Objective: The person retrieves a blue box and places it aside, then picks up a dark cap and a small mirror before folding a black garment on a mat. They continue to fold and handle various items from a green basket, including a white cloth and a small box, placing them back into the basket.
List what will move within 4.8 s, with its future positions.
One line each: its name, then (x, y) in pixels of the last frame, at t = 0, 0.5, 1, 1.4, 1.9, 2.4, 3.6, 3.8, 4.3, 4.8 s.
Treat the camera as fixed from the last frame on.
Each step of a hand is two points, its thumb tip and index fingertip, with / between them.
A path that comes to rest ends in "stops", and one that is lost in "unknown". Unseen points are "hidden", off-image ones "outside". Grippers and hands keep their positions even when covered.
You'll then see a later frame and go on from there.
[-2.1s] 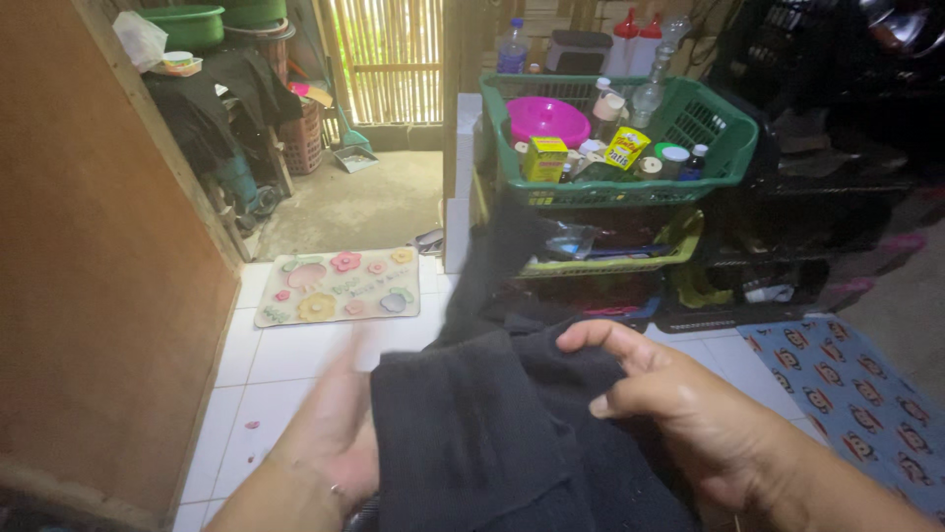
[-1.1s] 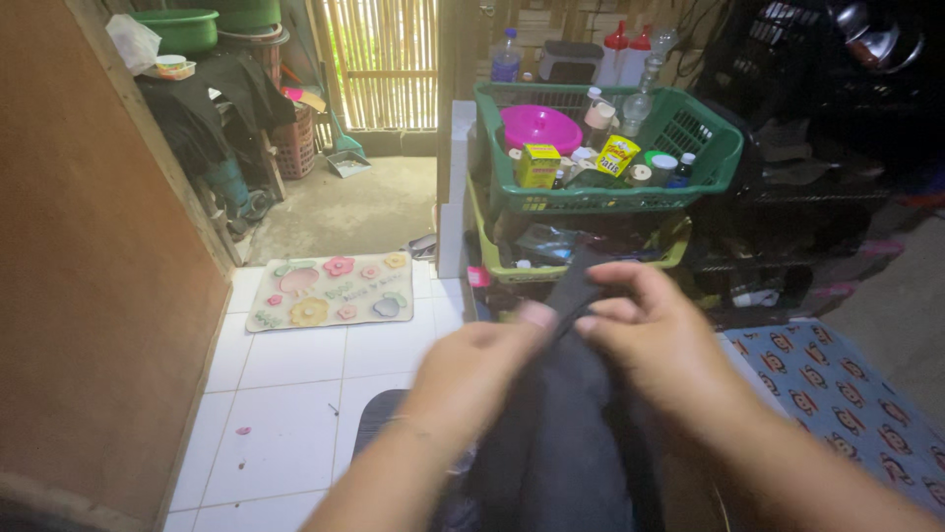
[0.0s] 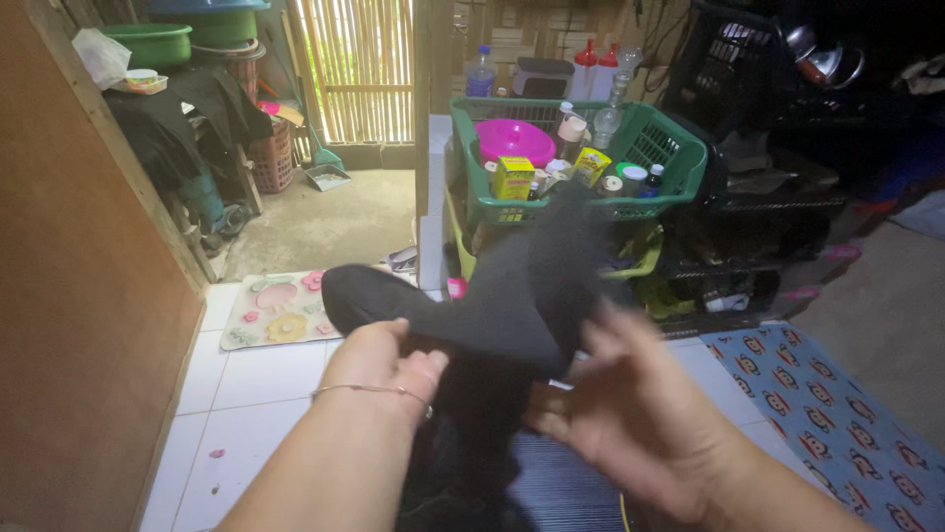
black garment with pink logo: (487, 340) (502, 372) (481, 389) (472, 387) (502, 379) (452, 368) (506, 371) (529, 363) (514, 371) (507, 358)
left hand: (423, 341)/(401, 337) (475, 300)/(492, 285) (409, 282)/(411, 294) (378, 274)/(389, 272) (315, 338)/(317, 331) (298, 372)/(316, 381) (448, 298)/(492, 305) (425, 254)/(478, 272) (467, 302)/(462, 294) (474, 277)/(464, 236)
right hand: (615, 289)/(550, 307) (512, 331)/(498, 252) (514, 336)/(529, 264) (552, 363)/(565, 337) (650, 302)/(653, 301) (687, 331)/(684, 325) (621, 183)/(576, 178) (632, 228)/(621, 215) (615, 287)/(613, 320) (566, 332)/(574, 309)

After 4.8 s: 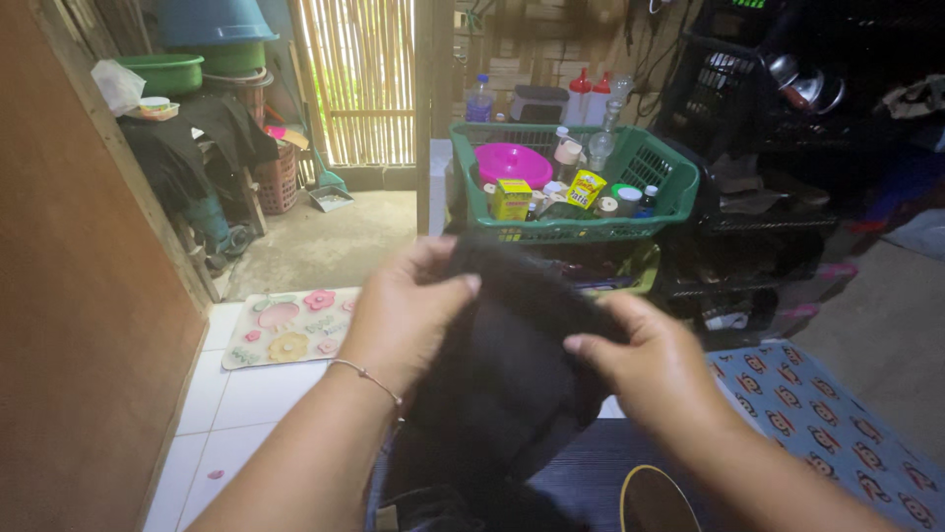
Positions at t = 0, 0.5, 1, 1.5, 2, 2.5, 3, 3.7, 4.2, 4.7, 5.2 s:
black garment with pink logo: (509, 369) (511, 363) (542, 341) (609, 337) (618, 355) (545, 366) (568, 358) (544, 392) (588, 356) (561, 352) (541, 340)
left hand: (477, 290)/(467, 251) (453, 323)/(450, 307) (398, 243)/(395, 239) (514, 325)/(487, 317) (577, 341)/(504, 317) (462, 301)/(452, 321) (465, 345)/(443, 360) (403, 317)/(409, 315) (506, 381)/(503, 377) (456, 298)/(466, 316) (464, 282)/(478, 280)
right hand: (567, 344)/(575, 321) (593, 300)/(619, 256) (629, 320)/(597, 332) (691, 359)/(646, 363) (648, 286)/(606, 312) (599, 346)/(585, 337) (707, 356)/(717, 356) (727, 443)/(703, 389) (701, 339)/(689, 299) (667, 348)/(646, 304) (637, 295)/(671, 272)

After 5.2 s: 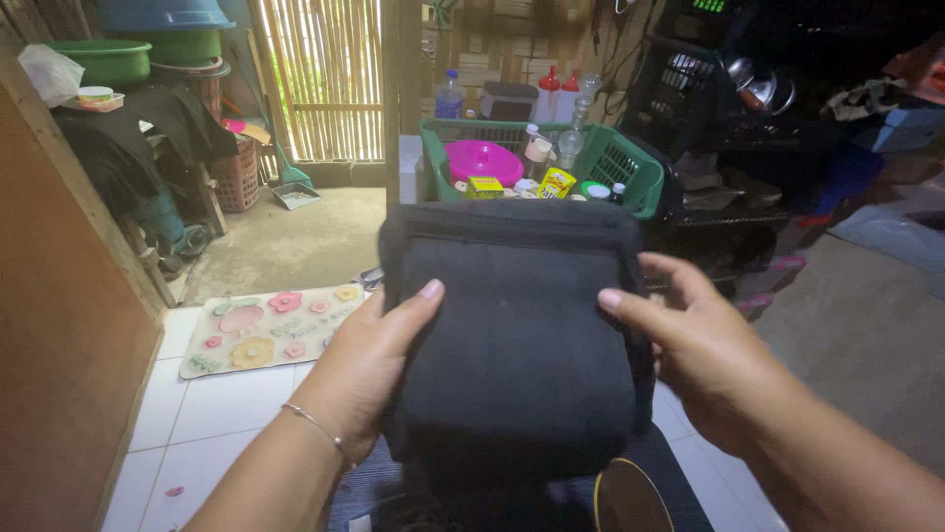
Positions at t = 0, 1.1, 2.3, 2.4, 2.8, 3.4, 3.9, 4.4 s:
black garment with pink logo: (517, 340) (522, 386) (539, 358) (548, 360) (557, 351) (572, 354) (573, 363) (590, 346)
left hand: (439, 283)/(453, 282) (381, 279)/(402, 277) (454, 269)/(440, 200) (453, 271)/(427, 201) (462, 241)/(444, 225) (518, 288)/(523, 265) (532, 331)/(523, 305) (446, 380)/(427, 346)
right hand: (608, 292)/(639, 269) (665, 306)/(642, 314) (702, 278)/(688, 264) (716, 274)/(705, 263) (703, 303)/(643, 318) (693, 306)/(693, 265) (632, 314)/(613, 292) (670, 256)/(663, 251)

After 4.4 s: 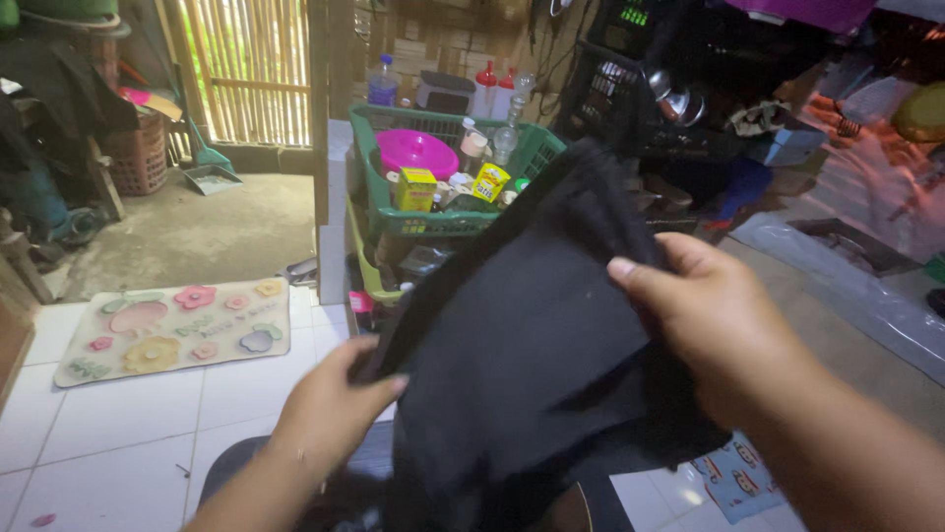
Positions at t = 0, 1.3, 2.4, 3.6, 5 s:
black garment with pink logo: (539, 347) (525, 386) (476, 373) (608, 345) (756, 421)
left hand: (393, 379)/(375, 343) (497, 413)/(408, 314) (415, 254)/(415, 278) (516, 382)/(491, 371) (654, 341)/(679, 369)
right hand: (619, 264)/(612, 259) (587, 273)/(571, 283) (575, 326)/(546, 328) (628, 367)/(638, 347) (853, 391)/(810, 387)

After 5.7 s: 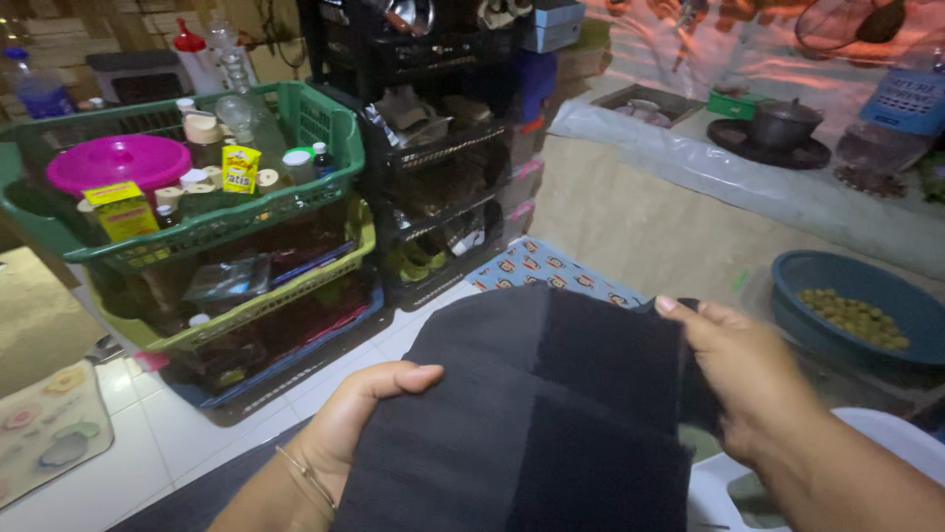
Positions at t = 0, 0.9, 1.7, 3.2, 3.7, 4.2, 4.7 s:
black garment with pink logo: (532, 414) (539, 398) (673, 450) hidden hidden hidden hidden
left hand: (426, 375)/(457, 393) (483, 427)/(514, 399) (653, 384)/(668, 430) outside unknown
right hand: (662, 312)/(651, 320) (697, 303)/(713, 293) (665, 476)/(677, 404) outside unknown

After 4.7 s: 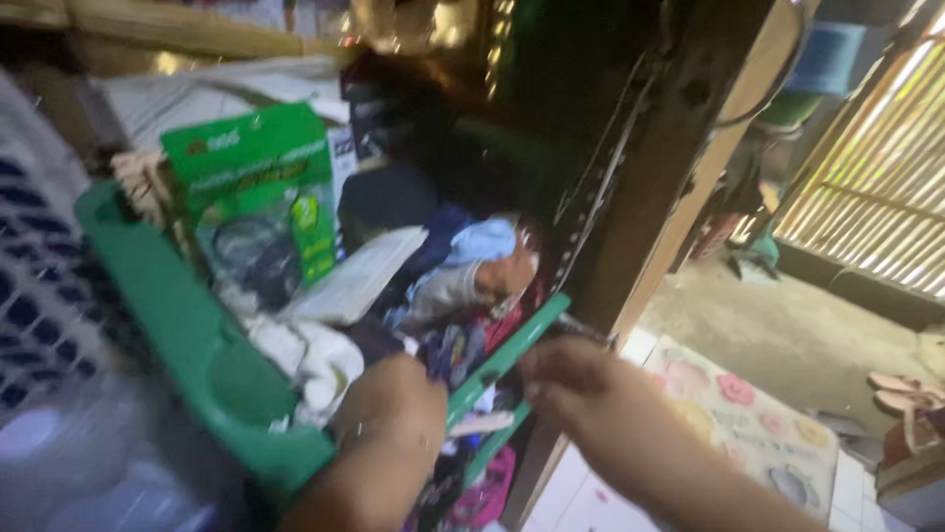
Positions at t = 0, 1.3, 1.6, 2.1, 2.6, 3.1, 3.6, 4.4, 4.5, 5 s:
thin white-edged booklet: (362, 276) (315, 209) (316, 225) hidden hidden hidden hidden hidden hidden hidden
navy folded umbrella bunched with dark socks: (436, 318) (488, 262) (504, 257) (519, 198) (737, 214) outside outside outside outside outside
dark green and maroon wallet: hidden hidden hidden (478, 238) (785, 309) outside outside outside outside outside
left hand: (433, 388)/(415, 393) (351, 249)/(337, 232) (367, 296)/(338, 274) (473, 185)/(420, 141) (778, 225)/(736, 188) outside outside outside outside outside
right hand: (527, 393)/(521, 375) (524, 253)/(503, 259) (524, 257)/(508, 258) (601, 247)/(558, 262) (741, 395)/(703, 403) outside outside outside outside outside

